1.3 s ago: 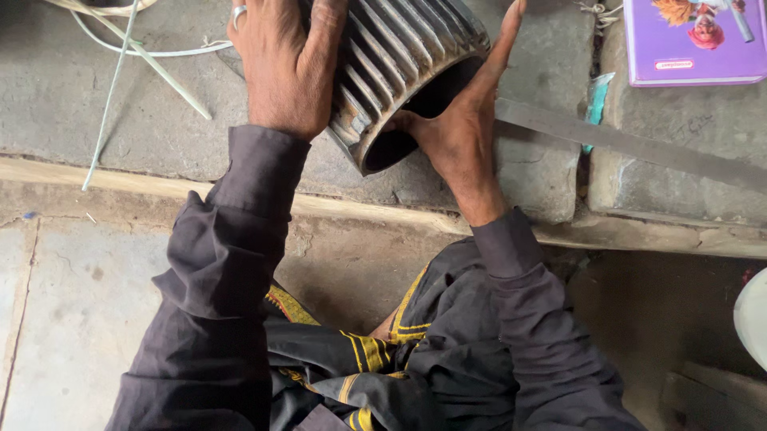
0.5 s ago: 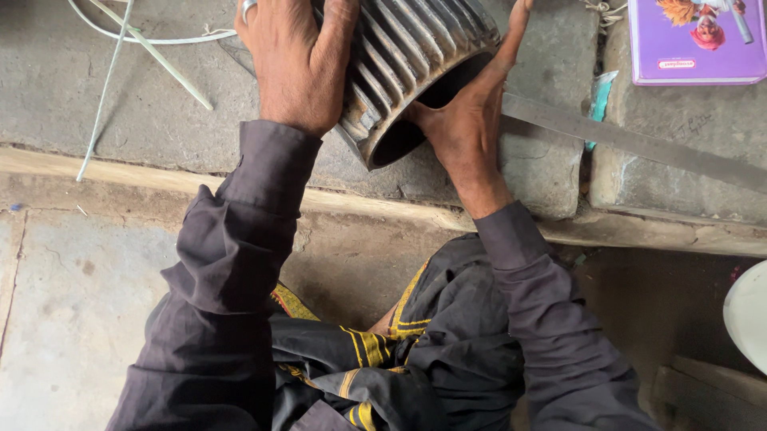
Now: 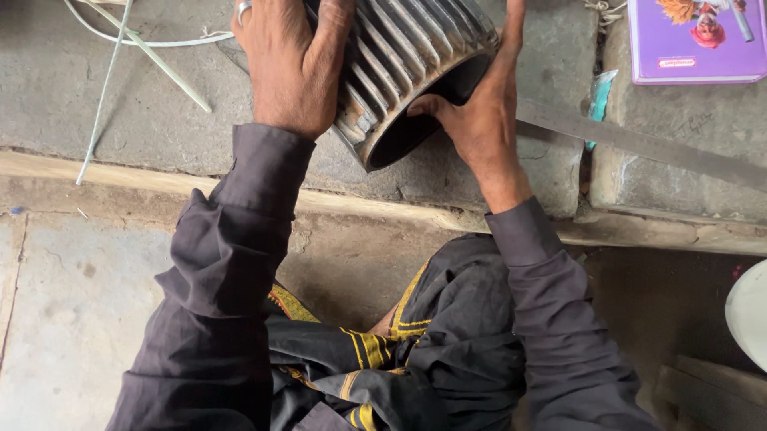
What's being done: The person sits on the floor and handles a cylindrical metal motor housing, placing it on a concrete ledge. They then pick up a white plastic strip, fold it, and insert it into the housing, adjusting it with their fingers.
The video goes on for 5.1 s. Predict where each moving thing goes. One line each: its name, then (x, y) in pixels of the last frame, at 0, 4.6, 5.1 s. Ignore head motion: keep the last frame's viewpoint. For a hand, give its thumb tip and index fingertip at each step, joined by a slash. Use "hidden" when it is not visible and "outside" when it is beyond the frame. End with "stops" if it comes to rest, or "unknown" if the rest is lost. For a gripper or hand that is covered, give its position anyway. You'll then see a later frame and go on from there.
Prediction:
ribbed grey motor housing: (399, 66) (420, 79) (423, 120)
left hand: (341, 3)/outside (344, 32)/(362, 21) unknown
right hand: (410, 106)/(516, 18) (446, 91)/(462, 63) (461, 152)/(492, 115)

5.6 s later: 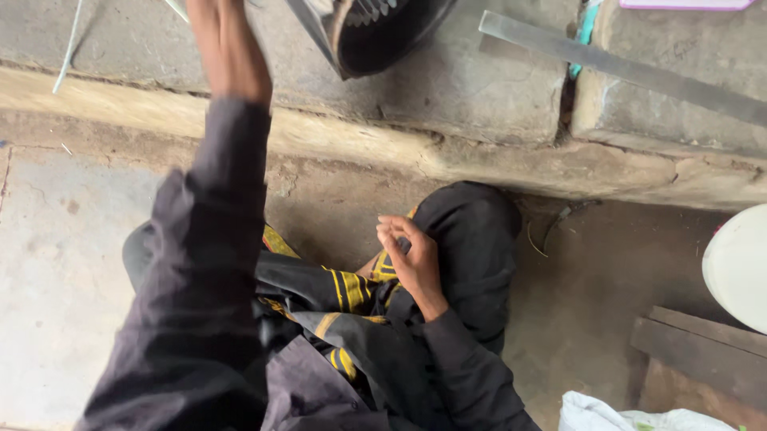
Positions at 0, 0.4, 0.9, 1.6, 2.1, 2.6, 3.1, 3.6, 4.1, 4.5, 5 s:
right hand: (381, 233)/(383, 218) (381, 231)/(381, 216) (387, 231)/(386, 217) (393, 223)/(391, 210) (385, 221)/(384, 214) (356, 219)/(361, 213) (357, 215)/(362, 210) (368, 205)/(380, 182) (362, 227)/(372, 206) (360, 231)/(369, 209) (399, 223)/(408, 203)

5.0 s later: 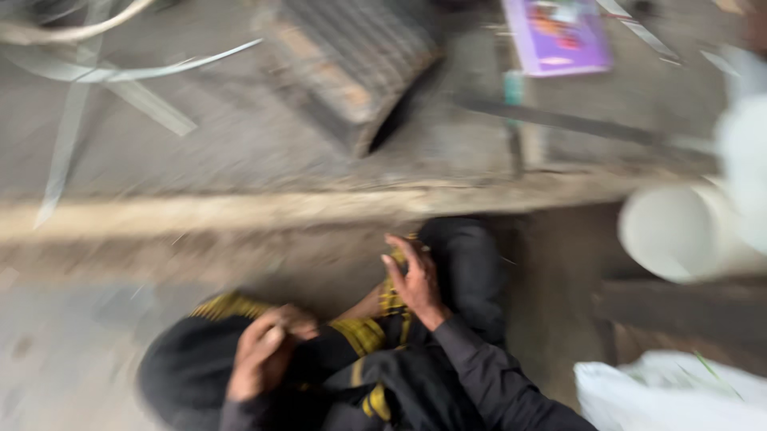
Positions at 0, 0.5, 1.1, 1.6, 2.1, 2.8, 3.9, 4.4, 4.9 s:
ribbed grey motor housing: (350, 60) (350, 60) (350, 60) (350, 60) (350, 60) (346, 18) (337, 36) (423, 37) (446, 27)
long steel ruler: (581, 125) (556, 106) (629, 123) (622, 124) (615, 122) stops
left hand: (269, 336)/(298, 324) (256, 309)/(267, 289) (248, 303)/(261, 281) (251, 304)/(262, 285) (257, 293)/(267, 274) (277, 270)/(285, 249) (269, 15)/outside (462, 9)/outside (494, 43)/outside
right hand: (386, 256)/(391, 237) (460, 113)/(465, 69) (544, 121)/(528, 98) (529, 137)/(531, 106) (428, 97)/(442, 40) outside (415, 21)/outside (515, 74)/(506, 47) (467, 102)/(500, 57)

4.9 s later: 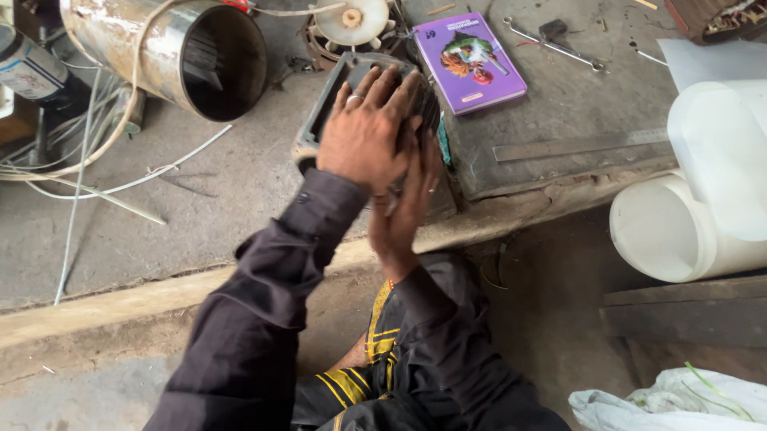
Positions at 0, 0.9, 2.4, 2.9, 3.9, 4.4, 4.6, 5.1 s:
ribbed grey motor housing: (369, 120) (346, 90) (413, 67) (432, 64) (423, 63) stops
flat cream-white cable: (102, 146) (102, 146) (102, 146) (102, 146) (102, 146) (70, 121) (86, 110) (21, 152)
left hand: (414, 123)/(410, 72) (285, 23)/(293, 53) (454, 81)/(440, 28) (364, 27)/(364, 2) (216, 317)/(220, 306) (210, 313)/(213, 304) stops
right hand: (385, 186)/(417, 137) (298, 133)/(299, 79) (466, 106)/(484, 74) (485, 112)/(504, 88) (262, 124)/(266, 104) (142, 79)/(104, 57) (123, 52)/(113, 46) (66, 154)/(69, 152)

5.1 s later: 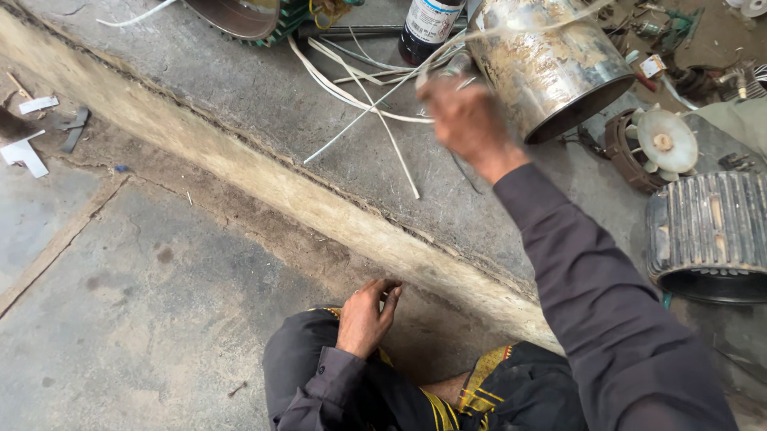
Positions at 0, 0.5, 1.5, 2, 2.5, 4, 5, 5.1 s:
smooth rusty steel cylinder: (551, 62) (551, 62) (551, 62) (551, 62) (551, 62) (539, 80) (551, 109) (552, 107)
flat cream-white cable: (425, 81) (423, 103) (437, 159) stops
left hand: (399, 290)/(398, 283) (400, 292)/(399, 284) (397, 303)/(395, 297) (390, 304)/(390, 298) (390, 294)/(387, 287) (507, 124)/(492, 138) (505, 168)/(494, 174) (504, 171)/(490, 173)
right hand: (430, 100)/(430, 100) (432, 107)/(430, 95) (447, 128)/(453, 106) (459, 211)/(460, 191) (564, 187)/(579, 166) (523, 335)/(522, 332) (511, 332)/(510, 329) (512, 332)/(511, 328)

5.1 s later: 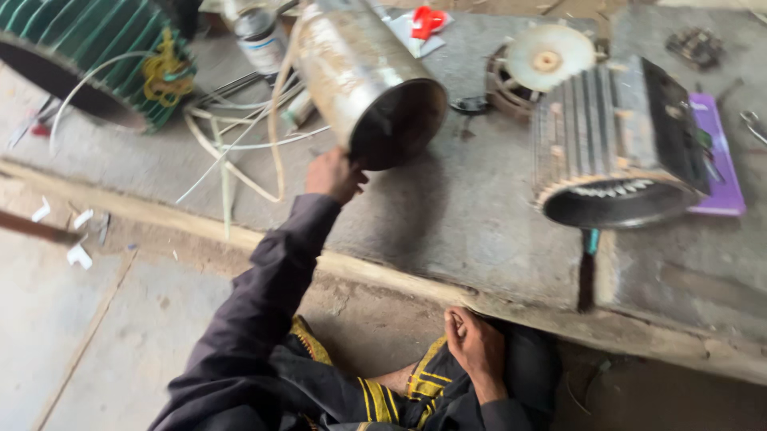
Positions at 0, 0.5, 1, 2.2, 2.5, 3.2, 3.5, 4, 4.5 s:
smooth rusty steel cylinder: (369, 81) (382, 78) (389, 71) (390, 90) (399, 80) (392, 90) (394, 94) (401, 103) (412, 133)
flat cream-white cable: (279, 192) (291, 155) (277, 155) (287, 135) (277, 120) (273, 210) stops
left hand: (363, 160)/(356, 166) (332, 138)/(328, 135) (323, 139)/(308, 117) (331, 152)/(322, 141) (300, 126)/(297, 125) (325, 146)/(315, 135) (389, 166)/(365, 170) (379, 154)/(368, 159) (378, 176)/(366, 185)
right hand: (448, 316)/(451, 311) (490, 207)/(509, 186) (475, 89)/(488, 45) (457, 101)/(469, 105) (467, 105)/(482, 107) (462, 105)/(475, 104) (466, 110)/(479, 112) (465, 116)/(479, 119) (469, 137)/(482, 141)

